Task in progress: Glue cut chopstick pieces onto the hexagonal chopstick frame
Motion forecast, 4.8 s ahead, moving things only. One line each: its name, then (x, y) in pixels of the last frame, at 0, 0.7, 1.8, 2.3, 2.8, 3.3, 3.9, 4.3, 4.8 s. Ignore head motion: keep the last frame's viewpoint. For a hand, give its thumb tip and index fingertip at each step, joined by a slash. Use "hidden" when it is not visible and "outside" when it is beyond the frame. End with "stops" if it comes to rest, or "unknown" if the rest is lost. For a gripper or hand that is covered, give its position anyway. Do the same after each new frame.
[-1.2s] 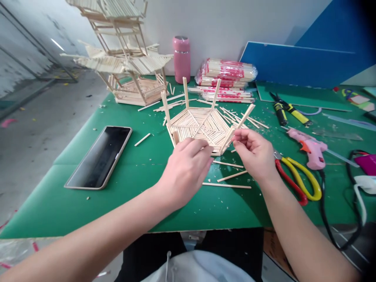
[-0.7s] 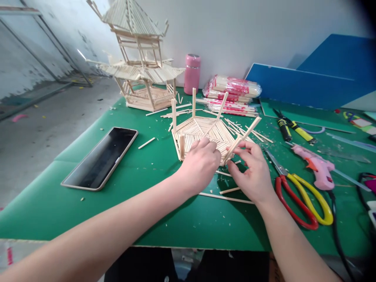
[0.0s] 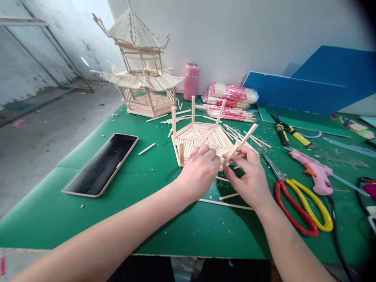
left hand: (217, 165)/(215, 167) (218, 164)/(213, 169) (173, 167)/(169, 160) (184, 163)/(184, 160) (183, 160)/(186, 163) stops
right hand: (226, 167)/(223, 159) (227, 166)/(223, 158) (244, 167)/(247, 156) (232, 168)/(230, 156) (230, 167)/(227, 159) (229, 166)/(225, 160) stops

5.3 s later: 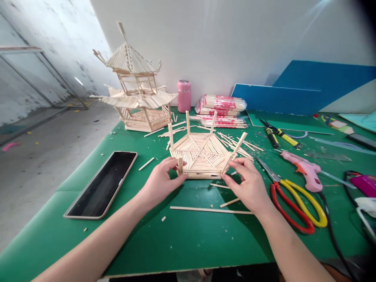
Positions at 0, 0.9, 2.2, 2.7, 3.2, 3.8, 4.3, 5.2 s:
hexagonal chopstick frame with upright posts: (200, 153) (197, 151) (198, 151) (198, 152) (194, 154) stops
pink hot glue gun: (306, 168) (306, 168) (302, 164) hidden hidden (220, 194) (215, 192) (217, 193)
left hand: (185, 174)/(186, 173) (182, 173)/(187, 170) (180, 171)/(184, 173) stops
right hand: (225, 175)/(224, 164) (219, 172)/(218, 165) (309, 177)/(320, 179) unknown

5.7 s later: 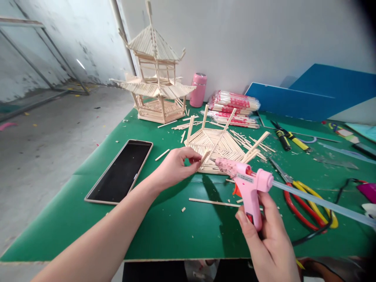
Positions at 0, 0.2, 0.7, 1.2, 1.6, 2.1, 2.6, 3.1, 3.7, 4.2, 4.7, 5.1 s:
hexagonal chopstick frame with upright posts: (215, 149) (215, 149) (217, 147) (218, 146) (218, 146) (218, 146) (218, 146) (218, 145) (218, 145) (219, 146) (223, 145) (223, 145)
pink hot glue gun: (247, 179) (268, 181) (357, 161) (314, 173) stops
left hand: (199, 163)/(204, 166) (200, 163)/(204, 165) (199, 163)/(201, 164) (200, 163)/(202, 165) (200, 164)/(204, 167) (201, 164)/(206, 168) (200, 164)/(207, 167) (200, 164)/(206, 168) (203, 163)/(205, 168) (209, 178)/(208, 180) (226, 168)/(226, 170) (227, 166)/(225, 171)
right hand: (244, 215)/(255, 188) (260, 214)/(267, 189) (350, 178)/(350, 175) (323, 179)/(325, 181) (249, 172)/(245, 164) (243, 167)/(242, 172) (242, 166)/(242, 172) (243, 167)/(239, 170) (241, 166)/(234, 164) (241, 169)/(238, 166) stops

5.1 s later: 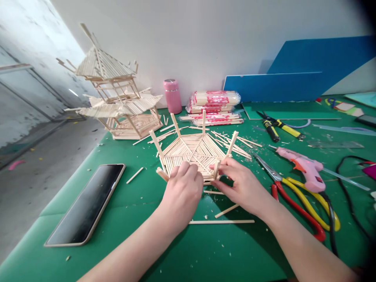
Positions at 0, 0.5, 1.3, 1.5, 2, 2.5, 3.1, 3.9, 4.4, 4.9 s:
hexagonal chopstick frame with upright posts: (192, 157) (191, 158) (189, 159) (189, 161) (190, 169) (192, 165) (192, 163) (193, 159) (193, 154) (190, 156)
left hand: (198, 180)/(198, 186) (191, 200)/(193, 199) (168, 185)/(171, 188) (170, 187)/(172, 187) (172, 191)/(171, 182) (172, 190)/(174, 186) (171, 185)/(173, 182) (168, 172)/(166, 171) (164, 164)/(161, 163) (171, 171)/(168, 169)
right hand: (215, 181)/(212, 179) (216, 181)/(213, 178) (214, 179)/(210, 181) (218, 179)/(216, 174) (234, 185)/(235, 188) (228, 189)/(223, 182) (225, 187)/(217, 180) (223, 177)/(214, 168) (221, 173)/(211, 161) (223, 178)/(214, 167)

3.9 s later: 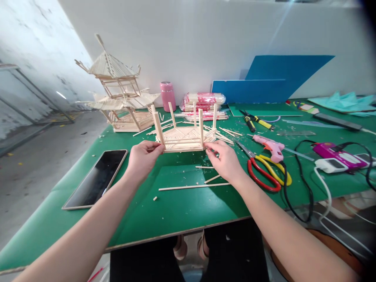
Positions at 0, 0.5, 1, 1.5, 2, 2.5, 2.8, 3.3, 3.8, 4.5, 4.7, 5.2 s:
hexagonal chopstick frame with upright posts: (185, 138) (185, 134) (183, 136) (183, 141) (181, 139) (181, 138) (181, 138) (180, 139) (175, 140) stops
left hand: (166, 147)/(164, 148) (163, 141)/(161, 141) (168, 146)/(165, 148) (169, 159)/(169, 161) (171, 158)/(171, 156) (170, 157)/(171, 157) (170, 157)/(170, 156) (169, 158)/(170, 155) (167, 160)/(171, 160) (168, 161)/(170, 165) stops
right hand: (208, 151)/(202, 146) (207, 147)/(199, 140) (208, 152)/(202, 145) (209, 160)/(202, 158) (208, 158)/(206, 160) (209, 152)/(203, 147) (207, 153)/(201, 150) (209, 150)/(206, 146) (171, 157)/(171, 154) (171, 156)/(173, 159) (171, 156)/(173, 159) (172, 157)/(170, 152)

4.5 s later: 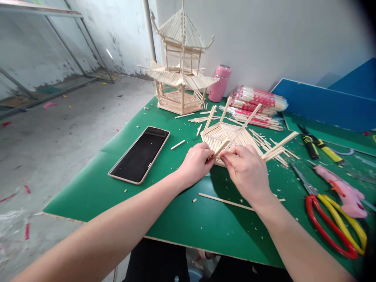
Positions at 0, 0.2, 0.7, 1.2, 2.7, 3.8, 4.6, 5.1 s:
hexagonal chopstick frame with upright posts: (230, 143) (230, 143) (232, 142) (240, 139) (236, 140) stops
left hand: (214, 159)/(215, 165) (214, 159)/(215, 165) (214, 160)/(215, 164) (221, 165)/(214, 174) (250, 164)/(247, 168) stops
right hand: (224, 158)/(222, 160) (224, 157)/(222, 160) (227, 160)/(223, 152) (295, 159)/(291, 163) (260, 166)/(256, 164) stops

